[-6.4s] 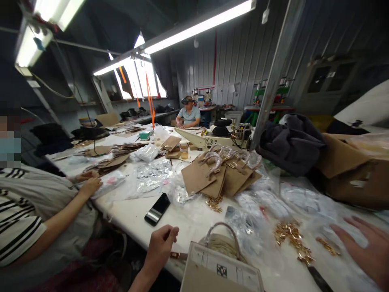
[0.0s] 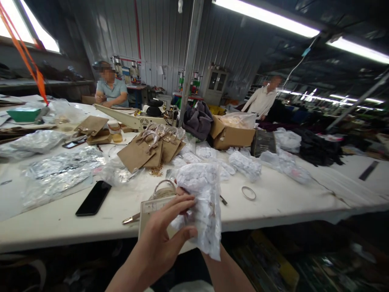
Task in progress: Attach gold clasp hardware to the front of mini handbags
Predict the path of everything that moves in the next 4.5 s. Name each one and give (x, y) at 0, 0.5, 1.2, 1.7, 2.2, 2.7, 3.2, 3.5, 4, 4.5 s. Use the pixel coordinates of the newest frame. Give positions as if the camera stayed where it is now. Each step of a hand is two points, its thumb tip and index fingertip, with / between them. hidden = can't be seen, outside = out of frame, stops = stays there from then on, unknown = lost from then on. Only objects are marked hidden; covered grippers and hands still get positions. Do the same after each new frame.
clear plastic bag of white packets with pink label: (199, 204) (188, 191) (226, 208) (224, 201) (223, 206) (221, 204) (223, 207) (222, 212) stops
pile of small gold clasp pieces: (201, 173) (201, 173) (201, 173) (201, 173) (198, 174) (195, 165) (202, 166) stops
left hand: (198, 229)/(198, 205) (194, 209)/(182, 185) (209, 224)/(206, 201) (212, 203)/(207, 178) (215, 208)/(214, 189) (213, 206)/(211, 194) (212, 212)/(211, 193) (207, 216)/(208, 193) (209, 212)/(208, 200) (206, 211)/(207, 205)

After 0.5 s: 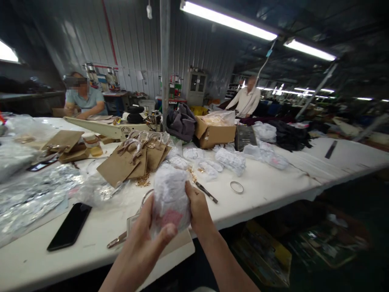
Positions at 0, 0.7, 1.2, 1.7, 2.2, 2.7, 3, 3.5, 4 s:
clear plastic bag of white packets with pink label: (171, 199) (213, 208) (212, 201) (213, 206) (211, 204) (213, 206) (213, 211) stops
pile of small gold clasp pieces: (192, 174) (192, 174) (192, 174) (187, 177) (184, 168) (190, 167) stops
left hand: (176, 219)/(165, 194) (198, 228)/(194, 204) (201, 205)/(194, 180) (205, 209)/(203, 190) (203, 207)/(200, 195) (202, 213)/(200, 194) (198, 219)/(198, 195) (200, 214)/(198, 202) (197, 213)/(198, 207)
right hand: (187, 184)/(174, 192) (221, 210)/(219, 200) (214, 192)/(210, 191) (191, 180)/(186, 173) (184, 170)/(184, 171) (194, 163)/(192, 163) (197, 166)/(195, 167) (201, 190)/(203, 186) (185, 183)/(177, 177)

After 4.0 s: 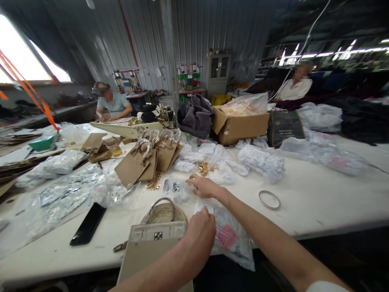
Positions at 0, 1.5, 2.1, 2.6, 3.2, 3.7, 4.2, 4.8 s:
clear plastic bag of white packets with pink label: (229, 233) (222, 204) (214, 204) (229, 220) (216, 240) (219, 237) (222, 242) (219, 235)
left hand: (208, 234)/(209, 224) (206, 213)/(202, 195) (213, 204)/(212, 213) (227, 206)/(218, 217) (217, 209)/(211, 221) (218, 214)/(215, 208) (216, 213)/(213, 222) (206, 221)/(203, 216)
right hand: (197, 190)/(188, 182) (222, 196)/(225, 204) (215, 210)/(216, 203) (241, 209)/(233, 203) (216, 219)/(209, 211) (224, 205)/(222, 211) (226, 196)/(231, 213) (220, 194)/(223, 208)

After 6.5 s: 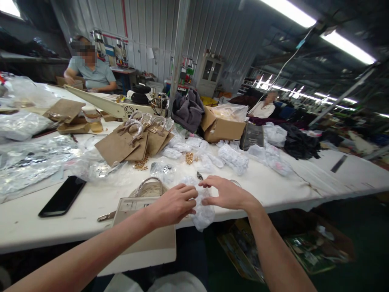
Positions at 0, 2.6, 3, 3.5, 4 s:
clear plastic bag of white packets with pink label: (203, 208) (203, 196) (205, 197) stops
left hand: (198, 210)/(194, 209) (193, 203)/(192, 201) (193, 202)/(194, 202) (197, 204)/(197, 206) (192, 204)/(195, 206)
right hand: (200, 198)/(198, 187) (206, 166)/(207, 164) (215, 179)/(215, 174) (206, 188)/(206, 186) (213, 170)/(210, 167)

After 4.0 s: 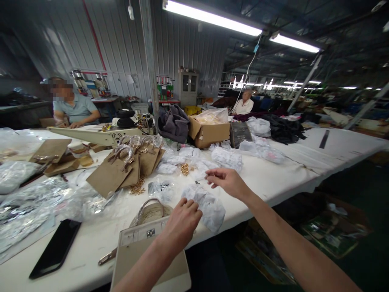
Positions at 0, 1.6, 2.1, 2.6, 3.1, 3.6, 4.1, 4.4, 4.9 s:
clear plastic bag of white packets with pink label: (207, 208) hidden hidden (203, 216) (204, 209) (214, 194) (223, 179) stops
small white tissue packet of gold hardware: hidden hidden hidden (198, 186) (220, 201) (228, 175) (240, 189) (214, 200) (193, 200)

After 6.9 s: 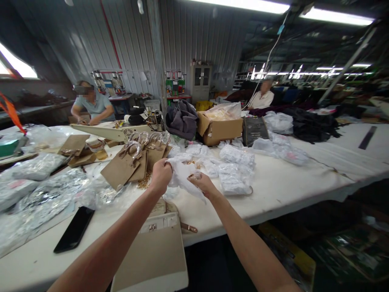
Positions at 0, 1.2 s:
small white tissue packet of gold hardware: (184, 177) (171, 165)
left hand: (171, 165)/(174, 167) (148, 158)/(151, 160)

